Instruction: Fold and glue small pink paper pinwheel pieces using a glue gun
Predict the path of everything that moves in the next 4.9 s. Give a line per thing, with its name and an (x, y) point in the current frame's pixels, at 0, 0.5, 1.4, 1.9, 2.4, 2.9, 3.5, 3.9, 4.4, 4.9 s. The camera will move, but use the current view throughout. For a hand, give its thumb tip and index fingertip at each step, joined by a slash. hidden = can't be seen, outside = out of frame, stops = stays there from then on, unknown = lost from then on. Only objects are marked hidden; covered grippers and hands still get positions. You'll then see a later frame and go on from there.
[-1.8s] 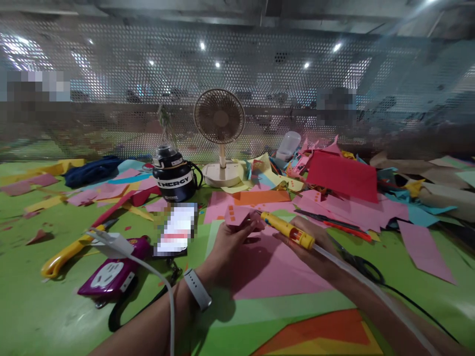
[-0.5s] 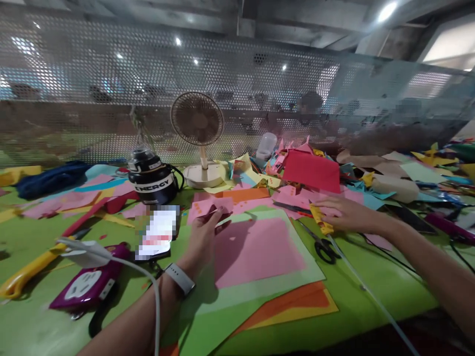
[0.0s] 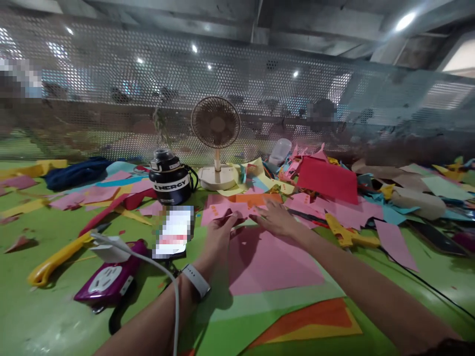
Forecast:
small pink paper piece with orange squares: (228, 211) (231, 213) (238, 219) (244, 216) (246, 217) (247, 218) (247, 218) (247, 218) (247, 218) (240, 216)
left hand: (241, 213)/(239, 216) (244, 215)/(241, 219) (253, 221)/(253, 223) (254, 217)/(254, 222) (258, 220)/(258, 225) (258, 220)/(259, 223) (260, 221)/(259, 225) (260, 221)/(258, 227) (259, 220)/(257, 228) (252, 216)/(254, 217)
right hand: (250, 218)/(253, 207) (262, 200)/(251, 202) (258, 212)/(247, 208) (258, 210)/(252, 210) (258, 213)/(255, 214) (258, 215)/(255, 215) (259, 214)/(255, 214) (260, 212)/(256, 212) (260, 211)/(257, 211) (254, 220)/(245, 210)

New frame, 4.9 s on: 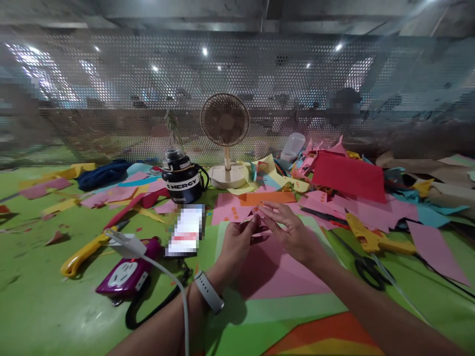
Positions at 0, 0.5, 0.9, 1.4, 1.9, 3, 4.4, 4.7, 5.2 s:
small pink paper piece with orange squares: (250, 216) (250, 215) (249, 215) (249, 215) (249, 215) (256, 218) (262, 218) (256, 217) (252, 214)
left hand: (263, 216)/(265, 217) (263, 215)/(265, 216) (262, 215)/(265, 217) (261, 215)/(265, 216) (261, 215)/(264, 215) (277, 228)/(275, 230) (277, 229)/(272, 231) (270, 225)/(268, 227) (266, 220)/(264, 225)
right hand: (265, 220)/(255, 209) (263, 220)/(255, 209) (264, 220)/(254, 211) (262, 223)/(254, 210) (261, 223)/(255, 209) (269, 211)/(269, 215) (274, 201)/(269, 206) (333, 178)/(320, 177) (397, 256)/(374, 238)

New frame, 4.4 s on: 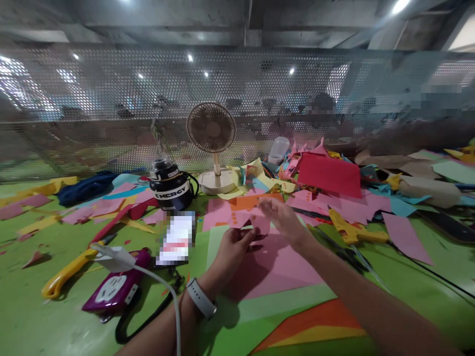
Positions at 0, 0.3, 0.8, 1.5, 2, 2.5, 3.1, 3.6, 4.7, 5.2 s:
yellow hot glue gun: (348, 230) (348, 230) (346, 230) (297, 196) (282, 221) (281, 222) (279, 222) (280, 223) (279, 224) (294, 215)
small pink paper piece with orange squares: (249, 220) (244, 219) (240, 217) (237, 214) (236, 214) (235, 213) (236, 214) (236, 214) (234, 216) (231, 213)
left hand: (263, 229)/(260, 232) (257, 226)/(256, 228) (253, 222)/(253, 226) (251, 219)/(250, 224) (251, 219)/(250, 224) (251, 219)/(253, 222) (252, 220)/(253, 221) (252, 220)/(254, 222) (252, 220)/(251, 219) (246, 217)/(244, 220)
right hand: (259, 203)/(256, 208) (307, 178)/(298, 178) (374, 245)/(354, 231) (287, 211)/(286, 210) (271, 233)/(268, 230) unknown

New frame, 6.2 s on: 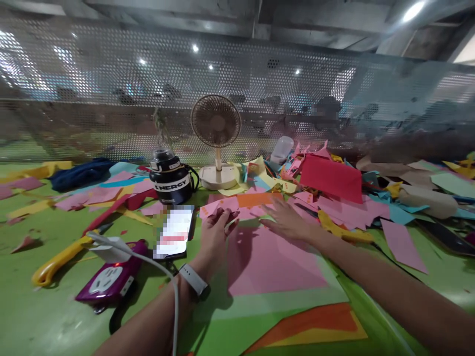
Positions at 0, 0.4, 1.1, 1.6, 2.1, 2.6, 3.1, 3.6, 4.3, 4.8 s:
small pink paper piece with orange squares: (220, 206) (224, 208) (233, 214) (237, 217) (244, 218) stops
left hand: (233, 209)/(226, 213) (235, 210)/(228, 213) (245, 218)/(242, 220) (251, 220)/(250, 222) (257, 222)/(256, 223) stops
right hand: (260, 222)/(259, 206) (243, 219)/(245, 205) (275, 195)/(251, 201) (262, 211)/(247, 209) (259, 210)/(254, 208) (261, 215)/(257, 214) stops

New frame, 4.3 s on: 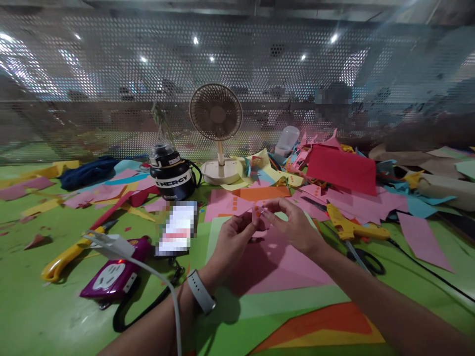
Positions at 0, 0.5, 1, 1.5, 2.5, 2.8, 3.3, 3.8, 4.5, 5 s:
left hand: (263, 219)/(262, 218) (262, 218)/(262, 217) (262, 218)/(262, 217) (258, 216)/(258, 221) (259, 216)/(259, 222) (259, 217)/(258, 222) (258, 217)/(258, 224) (257, 217)/(258, 223) (252, 214)/(254, 216) (252, 215)/(257, 213)

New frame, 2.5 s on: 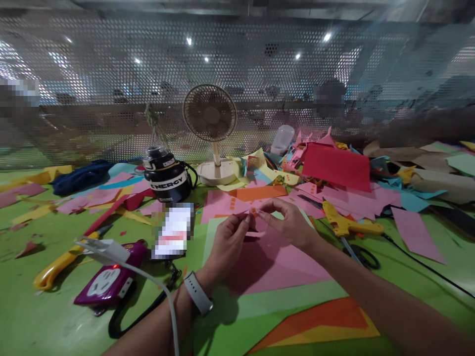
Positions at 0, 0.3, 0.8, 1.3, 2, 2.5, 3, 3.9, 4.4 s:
left hand: (255, 216)/(255, 222) (255, 216)/(254, 222) (254, 217)/(254, 223) (253, 217)/(255, 223) (247, 214)/(250, 216) (248, 215)/(253, 213) (249, 216)/(254, 213) (250, 217)/(257, 218) (251, 216)/(257, 220)

